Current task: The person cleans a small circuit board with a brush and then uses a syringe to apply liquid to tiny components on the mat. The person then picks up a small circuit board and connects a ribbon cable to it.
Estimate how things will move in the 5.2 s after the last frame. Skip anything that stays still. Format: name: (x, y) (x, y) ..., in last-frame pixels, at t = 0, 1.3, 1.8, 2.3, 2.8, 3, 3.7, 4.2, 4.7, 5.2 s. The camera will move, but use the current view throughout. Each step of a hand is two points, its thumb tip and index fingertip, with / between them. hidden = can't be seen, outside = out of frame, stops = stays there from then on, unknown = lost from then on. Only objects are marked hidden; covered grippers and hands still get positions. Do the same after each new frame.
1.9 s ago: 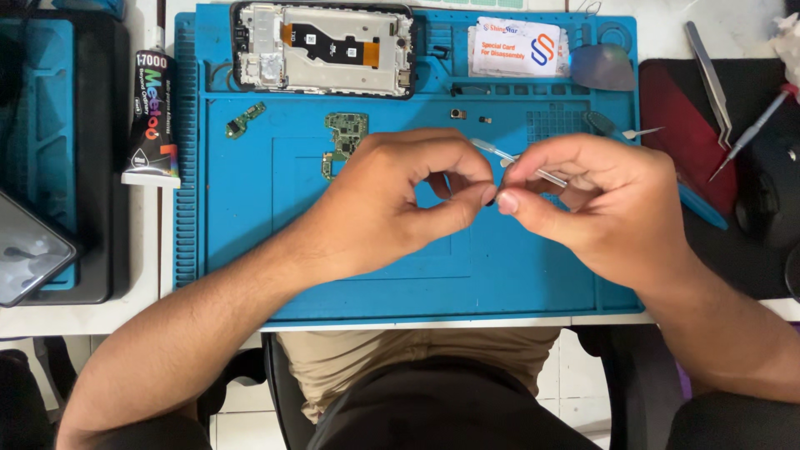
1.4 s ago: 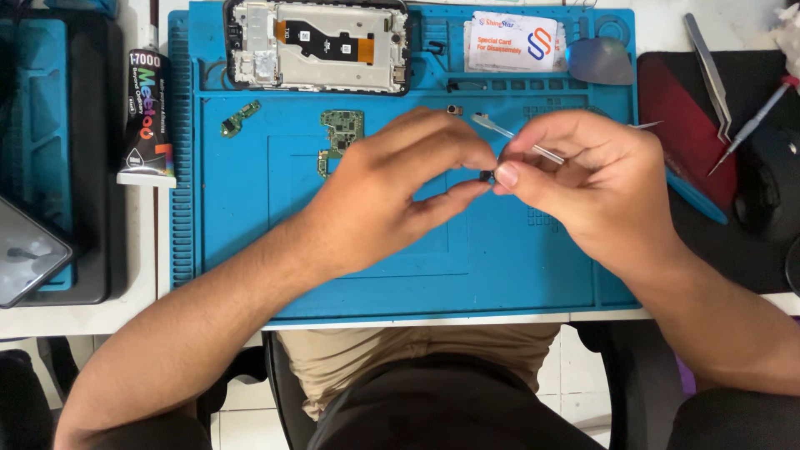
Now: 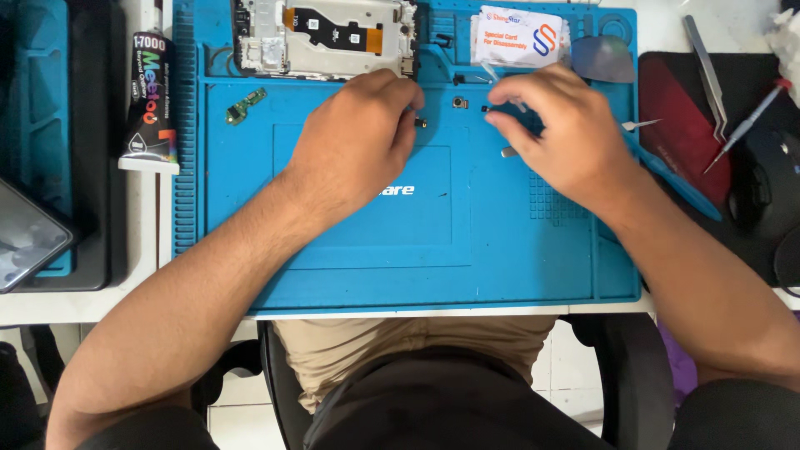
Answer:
clear plastic cleaning swab: (510, 94) (559, 143) (537, 148) (659, 118) (602, 220) (593, 230) (579, 229) (604, 224) (588, 223) (588, 224)
tiny black camera module: (486, 109) (512, 182) (515, 187) (510, 177) (522, 215) stops
left hand: (406, 122)/(412, 107) (495, 191)/(499, 179) (503, 197)/(506, 175) (493, 187)/(505, 172) (507, 224)/(500, 221) stops
right hand: (492, 121)/(500, 101) (527, 183)/(553, 162) (530, 183)/(548, 169) (667, 148)/(650, 115) (639, 227)/(612, 199) (606, 231)/(598, 208) (587, 234)/(584, 208) (634, 229)/(607, 193) (596, 217)/(591, 191) (599, 215)/(591, 194)

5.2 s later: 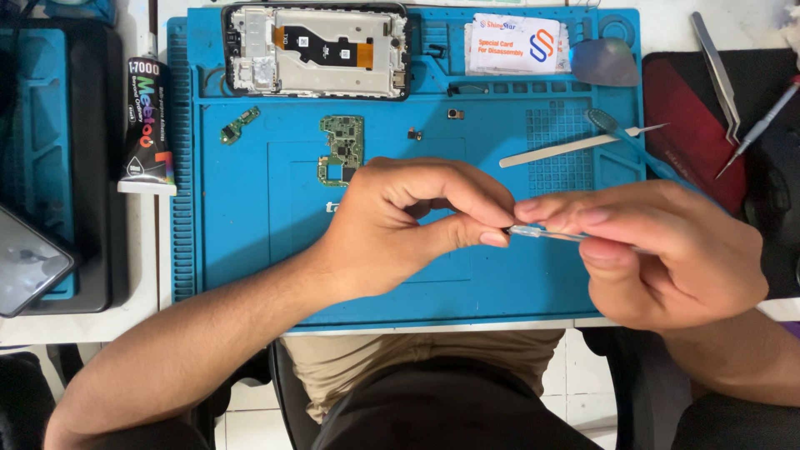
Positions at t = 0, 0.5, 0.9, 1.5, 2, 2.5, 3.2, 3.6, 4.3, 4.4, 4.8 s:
clear plastic cleaning swab: (579, 239) (590, 233) (600, 231) (577, 237) (582, 234) (606, 230) (585, 233) (621, 229) (581, 237) (575, 237) (587, 236)
left hand: (495, 235)/(494, 231) (492, 233)/(497, 223) stops
right hand: (590, 230)/(582, 206) (607, 237)/(600, 205) (617, 238)/(608, 201) (581, 229)/(581, 199) (589, 230)/(585, 199) (621, 235)/(612, 197) (588, 230)/(586, 201) (641, 229)/(628, 194) (590, 230)/(584, 210) (582, 233)/(577, 214) (596, 234)/(592, 207)

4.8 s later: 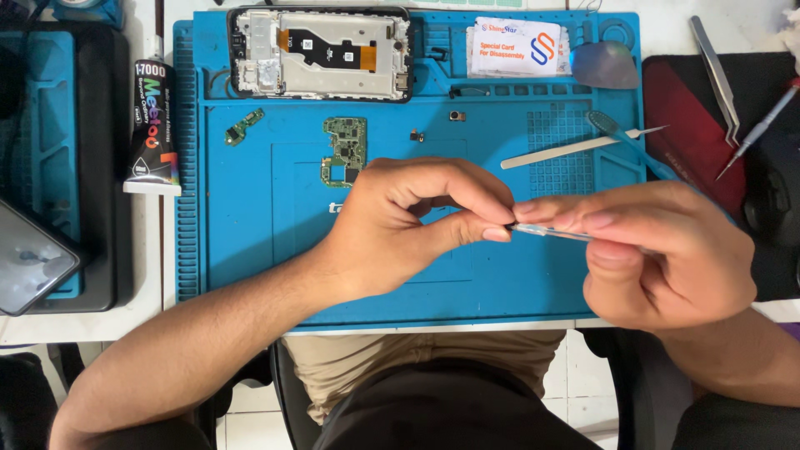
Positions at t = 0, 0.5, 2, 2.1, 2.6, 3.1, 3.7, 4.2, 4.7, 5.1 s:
clear plastic cleaning swab: (585, 238) (579, 238) (583, 235) (585, 235) (573, 238) (572, 237) (601, 217) (593, 221) (599, 218) (551, 151)
tiny black camera module: (510, 226) (509, 225) (507, 225) (507, 224) (508, 225) (508, 225) (510, 223) (507, 220) (506, 217) (497, 186)
left hand: (496, 232)/(498, 222) (492, 231)/(499, 218) (490, 231)/(497, 218) (490, 231)/(497, 218) (492, 228)/(498, 218) (494, 229)/(497, 220) (491, 228)/(498, 218) (492, 226)/(496, 217) (486, 224)/(495, 212) (478, 194)/(482, 184)
right hand: (594, 235)/(590, 208) (585, 233)/(583, 210) (590, 235)/(588, 204) (591, 237)/(591, 206) (577, 232)/(578, 210) (576, 228)/(573, 210) (632, 220)/(606, 183) (607, 221)/(597, 189) (614, 228)/(605, 198) (513, 197)/(536, 155)

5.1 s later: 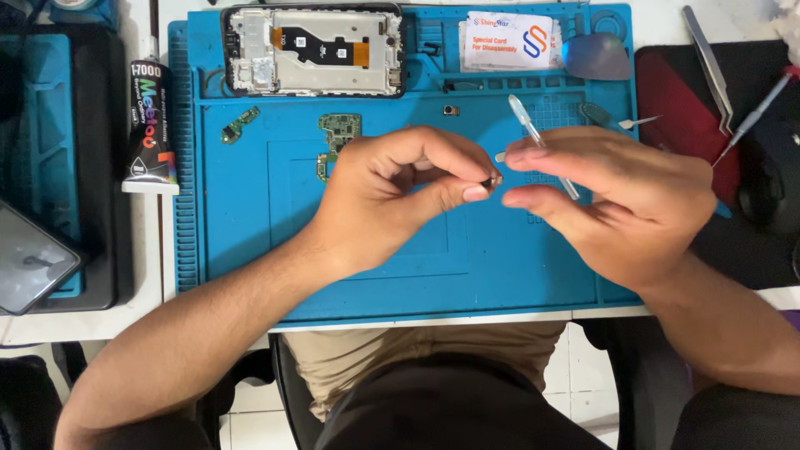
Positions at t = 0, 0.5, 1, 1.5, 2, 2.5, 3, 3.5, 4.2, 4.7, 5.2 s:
clear plastic cleaning swab: (544, 148) (526, 148) (506, 101) (496, 101) (519, 102) (488, 94) (546, 127) (554, 121) (578, 199) (567, 218) (540, 222)
tiny black camera module: (491, 183) (489, 169) (483, 116) (469, 126) stops
larger square camera module: (451, 110) (451, 110) (451, 110) (451, 110) (444, 126) (467, 142) (485, 154) (494, 182) (476, 191) (477, 204) (481, 209)
left hand: (473, 191)/(477, 182) (470, 181)/(479, 153) (380, 65)/(391, 53) (423, 128)/(424, 100) (440, 131)/(430, 117) (453, 142)/(451, 126) (474, 159)/(478, 122) (476, 181)/(490, 159) (466, 192)/(488, 169) (465, 200)/(482, 189) (469, 206)/(481, 195)
right hand: (508, 193)/(529, 151) (501, 171)/(512, 148) (490, 118)/(495, 106) (498, 116)/(492, 107) (499, 108)/(498, 84) (468, 150)/(477, 92) (495, 154)/(513, 94) (504, 184)/(535, 124) (591, 206)/(585, 173) (580, 221)/(578, 199) (554, 220)/(554, 210)

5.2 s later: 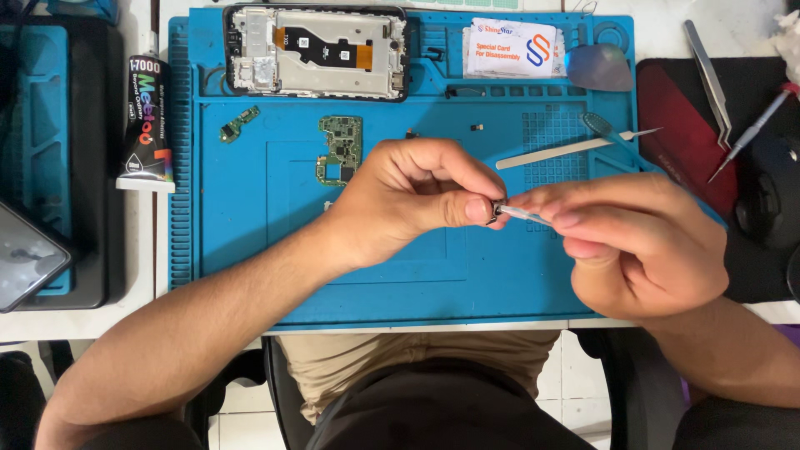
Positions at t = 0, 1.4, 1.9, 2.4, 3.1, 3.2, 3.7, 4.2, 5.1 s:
clear plastic cleaning swab: (552, 225) (605, 219) (575, 224) (547, 219) (548, 217) (545, 218) (547, 219) (550, 216) (572, 222)
right hand: (567, 223)/(567, 213) (637, 228)/(623, 197) (577, 231)/(581, 202) (558, 220)/(559, 220) (580, 201)/(570, 218) (577, 201)/(567, 221) (573, 198)/(568, 218) (572, 196)/(573, 216) (574, 216)/(586, 213)

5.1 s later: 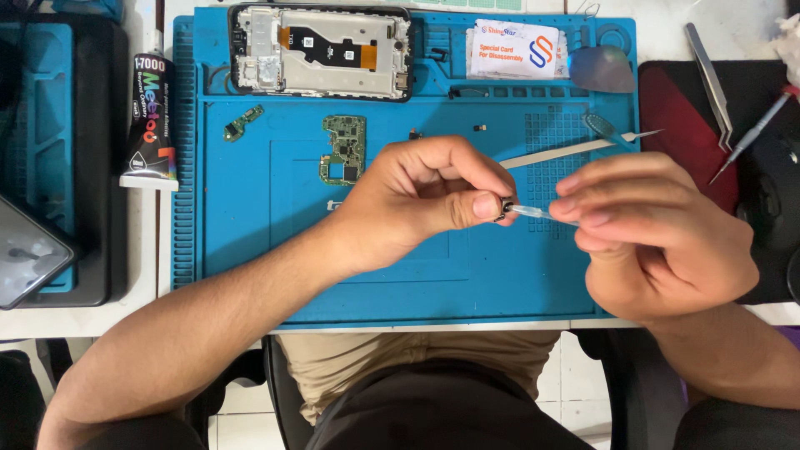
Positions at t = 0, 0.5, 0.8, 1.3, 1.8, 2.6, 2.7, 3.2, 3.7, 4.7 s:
clear plastic cleaning swab: (572, 222) (594, 236) (584, 230) (566, 220) (558, 218) (595, 230) (580, 229) (556, 218) stops
right hand: (574, 217)/(586, 213) (584, 244)/(605, 216) (566, 245)/(596, 212) (555, 206)/(577, 210) (558, 208)/(573, 215) (594, 227)/(616, 210) (572, 225)/(592, 215) (559, 208)/(569, 208) (555, 213)/(570, 220) (566, 215)/(576, 215)

